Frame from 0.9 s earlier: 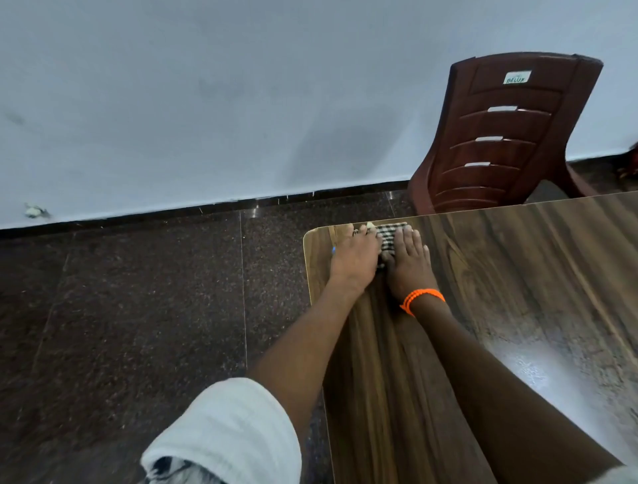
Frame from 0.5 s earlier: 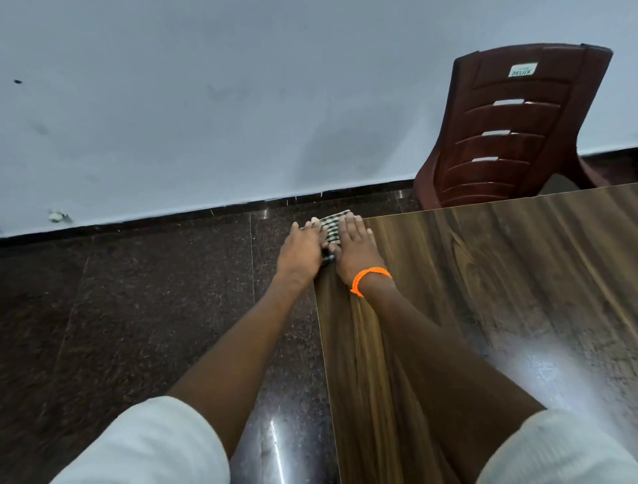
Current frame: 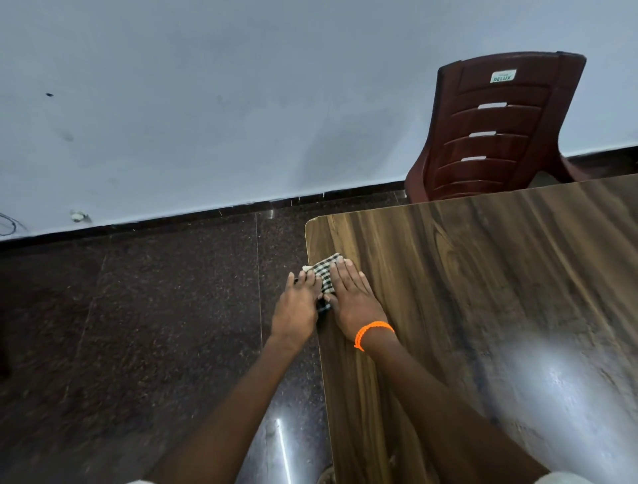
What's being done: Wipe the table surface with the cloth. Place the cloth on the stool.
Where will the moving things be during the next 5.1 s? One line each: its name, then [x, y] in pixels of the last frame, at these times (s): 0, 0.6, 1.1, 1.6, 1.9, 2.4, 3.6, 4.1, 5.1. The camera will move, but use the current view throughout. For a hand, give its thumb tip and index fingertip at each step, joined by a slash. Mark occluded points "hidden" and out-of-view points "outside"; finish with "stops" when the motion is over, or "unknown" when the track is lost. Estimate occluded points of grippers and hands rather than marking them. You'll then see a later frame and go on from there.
green and white checkered cloth: [325, 280] [414, 410] outside outside outside outside hidden hidden hidden
left hand: [312, 293]/[317, 271] [406, 431]/[404, 395] outside outside outside outside unknown
right hand: [332, 292]/[336, 262] [422, 433]/[427, 388] outside outside outside outside unknown

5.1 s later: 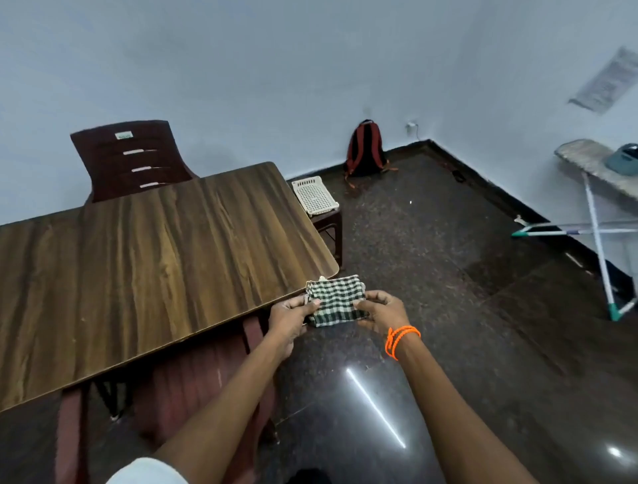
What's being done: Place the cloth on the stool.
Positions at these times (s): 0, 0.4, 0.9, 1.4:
green and white checkered cloth: [335, 301] [365, 244] [368, 186] [347, 174]
left hand: [322, 304]/[320, 299] [353, 244]/[351, 243] [361, 187]/[359, 186] [341, 173]/[333, 178]
right hand: [353, 304]/[358, 297] [378, 240]/[388, 245] [378, 184]/[386, 183] [355, 171]/[353, 169]

